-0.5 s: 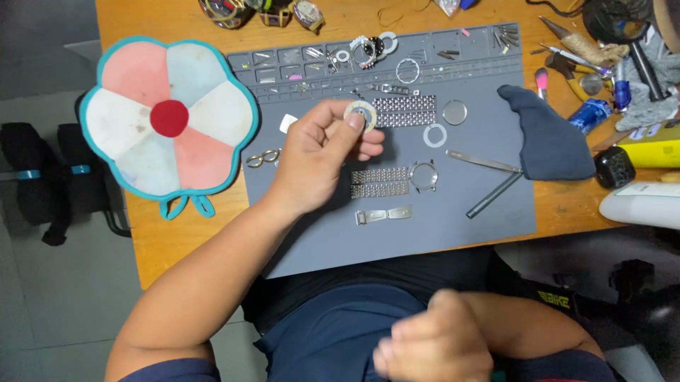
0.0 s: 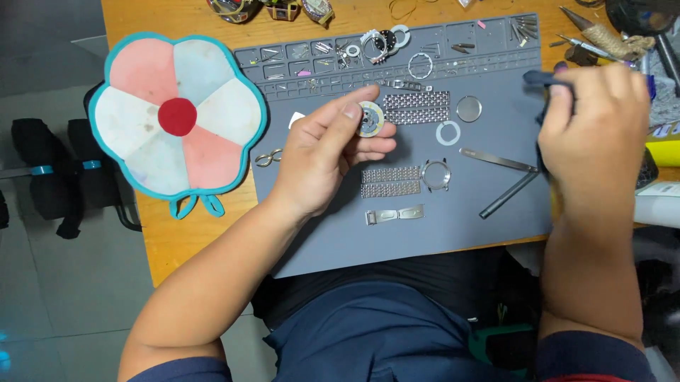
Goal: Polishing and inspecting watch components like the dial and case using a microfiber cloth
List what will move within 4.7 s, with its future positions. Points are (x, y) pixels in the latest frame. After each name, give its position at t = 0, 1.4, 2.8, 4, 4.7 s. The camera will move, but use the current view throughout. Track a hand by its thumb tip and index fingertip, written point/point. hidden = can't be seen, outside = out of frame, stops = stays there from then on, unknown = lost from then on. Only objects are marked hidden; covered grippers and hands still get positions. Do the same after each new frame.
round watch dial: (369, 119) (398, 145) (391, 140) (380, 127) (374, 127)
dark gray microfiber cloth: (548, 93) (423, 136) (402, 143) (599, 92) (554, 128)
left hand: (352, 110)/(373, 90) (393, 166)/(406, 126) (392, 162)/(400, 119) (377, 138)/(383, 107) (366, 131)/(381, 104)
right hand: (561, 90)/(567, 84) (416, 143)/(413, 136) (410, 142)/(411, 133) (658, 43)/(623, 36) (570, 90)/(588, 65)

